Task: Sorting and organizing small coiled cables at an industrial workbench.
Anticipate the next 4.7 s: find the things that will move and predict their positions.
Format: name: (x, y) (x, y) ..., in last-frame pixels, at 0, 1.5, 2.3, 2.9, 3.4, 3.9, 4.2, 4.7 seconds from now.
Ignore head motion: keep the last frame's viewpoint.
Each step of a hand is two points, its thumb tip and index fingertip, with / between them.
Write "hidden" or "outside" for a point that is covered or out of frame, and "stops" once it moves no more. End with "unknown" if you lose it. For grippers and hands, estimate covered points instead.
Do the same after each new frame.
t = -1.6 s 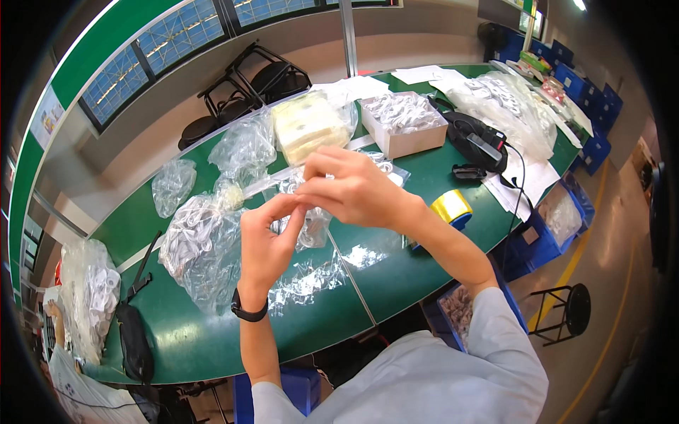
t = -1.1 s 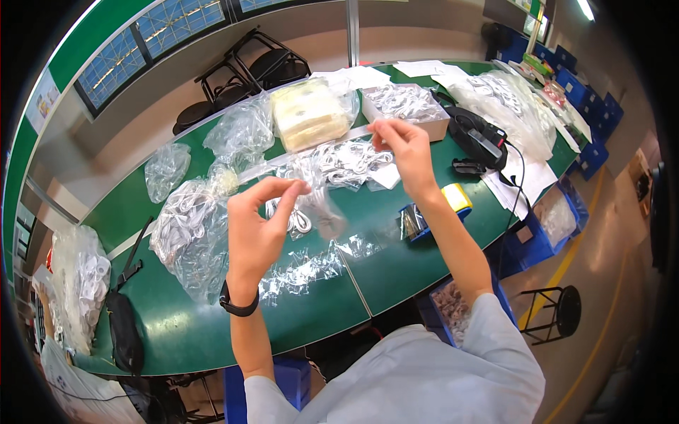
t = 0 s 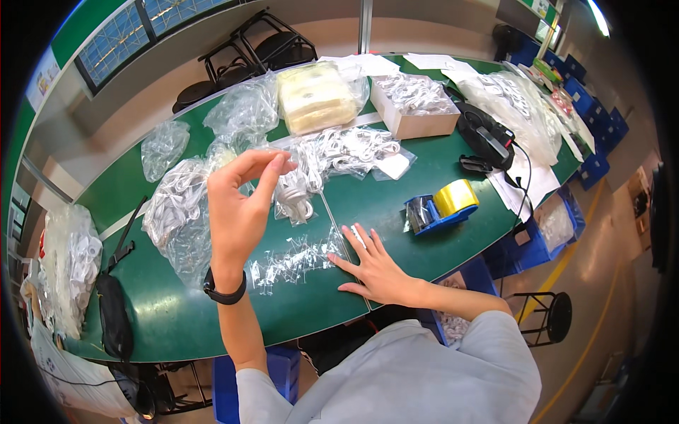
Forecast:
coiled white cable in small clear bag: (293, 195) (296, 190) (299, 191) (286, 174) (293, 200) (302, 224) (310, 217) (305, 220)
left hand: (279, 160)/(285, 158) (284, 164)/(289, 159) (285, 159)/(284, 155) (259, 157)/(256, 144) (244, 175)/(246, 154) (247, 202)/(252, 193) (254, 208)/(252, 206) (238, 220)/(252, 215)
right hand: (343, 287)/(331, 256) (346, 271)/(341, 239) (314, 172)/(315, 156) (282, 135)/(278, 135) (298, 150)/(279, 144) (332, 192)/(305, 191) (329, 195)/(308, 190) (336, 211)/(309, 198)

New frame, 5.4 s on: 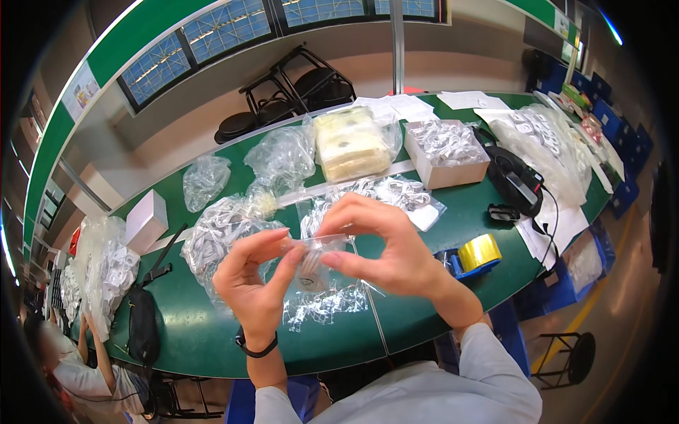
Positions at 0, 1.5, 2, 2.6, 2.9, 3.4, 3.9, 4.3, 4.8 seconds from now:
coiled white cable in small clear bag: hidden hidden hidden (364, 212) (355, 211) (341, 225) (320, 227) (314, 253) (325, 230)
left hand: (297, 252)/(278, 229) (273, 222)/(288, 208) (291, 223)/(300, 212) (347, 215)/(343, 209) (362, 228)/(339, 203) (346, 211)/(344, 199) (312, 201)/(319, 199) (311, 215)/(327, 225) (315, 209)/(317, 188)
right hand: (330, 249)/(323, 236) (413, 161)/(419, 155) (391, 218)/(395, 212) (373, 200)/(375, 198) (365, 190)/(366, 191) (336, 196)/(332, 193) (322, 183)/(319, 183) (314, 203)/(307, 194) (318, 194)/(322, 191)

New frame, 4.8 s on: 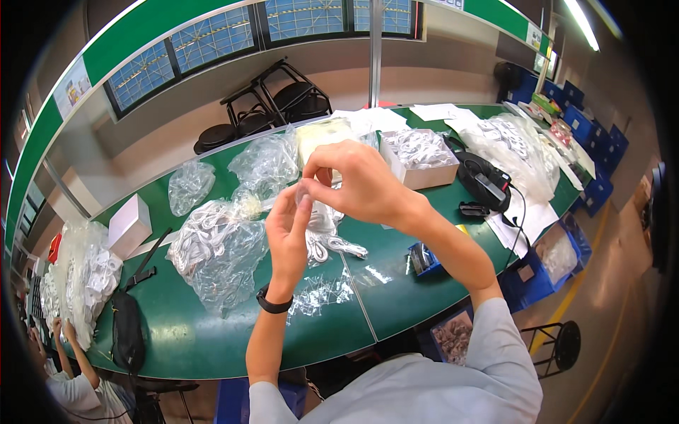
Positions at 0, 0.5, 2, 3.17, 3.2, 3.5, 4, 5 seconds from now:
coiled white cable in small clear bag: (317, 216) (309, 223) (310, 237) (326, 239) (326, 238) (335, 232) (348, 237) (358, 269)
left hand: (308, 199)/(308, 182) (295, 195)/(300, 185) (306, 201)/(310, 196) (318, 208)/(320, 203) (319, 209)/(320, 204) (324, 211)/(318, 198) (319, 217)/(321, 204) (314, 257)/(313, 246)
right hand: (313, 183)/(316, 181) (307, 191)/(305, 183) (359, 299)/(355, 290) (344, 235)/(338, 222) (341, 229)/(336, 217) (348, 208)/(342, 208) (361, 207)/(354, 201) (372, 263)/(368, 254)

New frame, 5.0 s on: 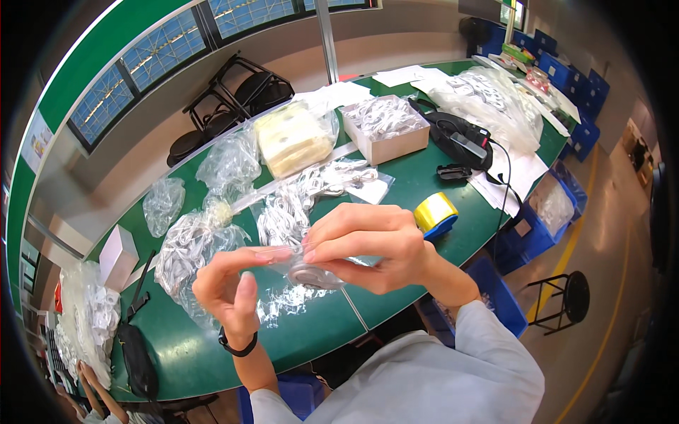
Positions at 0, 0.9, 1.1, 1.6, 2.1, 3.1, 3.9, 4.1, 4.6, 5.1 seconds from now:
coiled white cable in small clear bag: (310, 272) (338, 204) (361, 115) hidden hidden hidden hidden hidden hidden hidden
coiled white cable in small clear bag: (320, 236) (320, 236) (320, 236) (320, 236) (289, 215) (275, 229) (275, 226) (267, 228) (285, 238) (290, 239)
left hand: (262, 268)/(258, 256) (234, 224)/(244, 212) (239, 218)/(255, 202) (266, 216)/(267, 206) (256, 208)/(249, 202) (263, 202)/(281, 197) (237, 201)/(249, 190) (247, 201)/(254, 193) (282, 213)/(285, 207) (279, 215)/(285, 213)
right hand: (327, 263)/(314, 257) (340, 163)/(341, 162) (359, 95)/(361, 94) (320, 223)/(327, 208) (295, 200)/(297, 198) (270, 191)/(267, 194) (276, 196)/(280, 198) (272, 197)/(267, 186) (283, 203)/(279, 196) (334, 146)/(329, 154)

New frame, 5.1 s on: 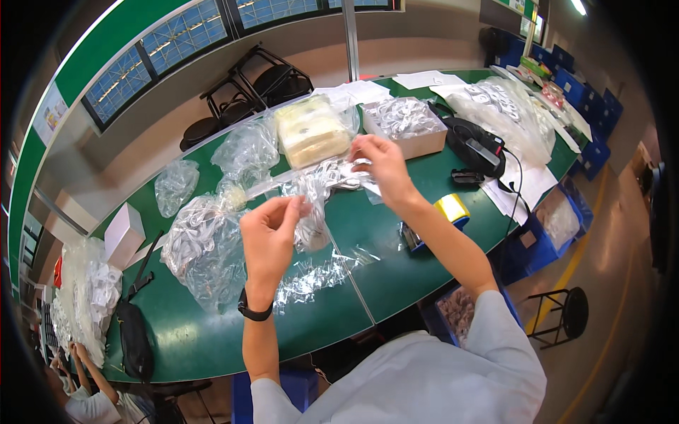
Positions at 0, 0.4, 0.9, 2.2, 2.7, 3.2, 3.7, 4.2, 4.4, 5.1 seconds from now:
coiled white cable in small clear bag: (310, 226) (287, 224) (285, 226) (344, 270) (345, 239) (341, 220) hidden hidden hidden hidden
coiled white cable in small clear bag: hidden hidden hidden hidden hidden hidden hidden (329, 179) (317, 183) (303, 204)
left hand: (299, 202)/(305, 201) (271, 198)/(278, 194) (269, 197)/(277, 193) (297, 247)/(310, 245) (308, 240)/(311, 229) (316, 210)/(313, 184) (314, 208)/(304, 179) (310, 196)/(307, 183) (296, 189)/(288, 180) (277, 178)/(283, 170)
right hand: (356, 141)/(351, 148) (352, 278)/(348, 268) (356, 239)/(349, 246) (363, 235)/(350, 239) (371, 222)/(354, 221) (345, 201)/(338, 198) (397, 127)/(398, 127) (347, 195)/(345, 184) (335, 179)/(337, 167) (297, 202)/(300, 181)

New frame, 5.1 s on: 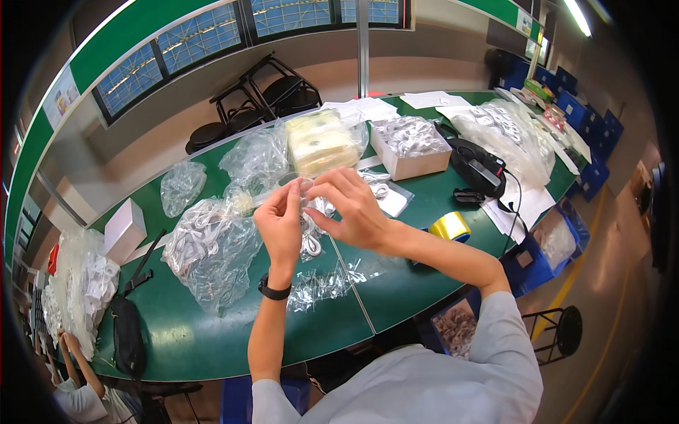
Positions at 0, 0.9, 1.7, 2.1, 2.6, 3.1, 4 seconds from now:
coiled white cable in small clear bag: (315, 212) (321, 231) (318, 223) (321, 232) (333, 234) stops
left hand: (291, 185)/(297, 178) (306, 197)/(325, 198) (309, 199)/(313, 191) (318, 209)/(318, 199) (328, 218)/(329, 212) (326, 213)/(328, 206) (322, 213)/(325, 206)
right hand: (310, 209)/(315, 189) (323, 202)/(320, 193) (321, 198)/(317, 188) (326, 205)/(326, 196) (335, 199)/(335, 198) (337, 212)/(334, 197) (339, 213)/(333, 201)

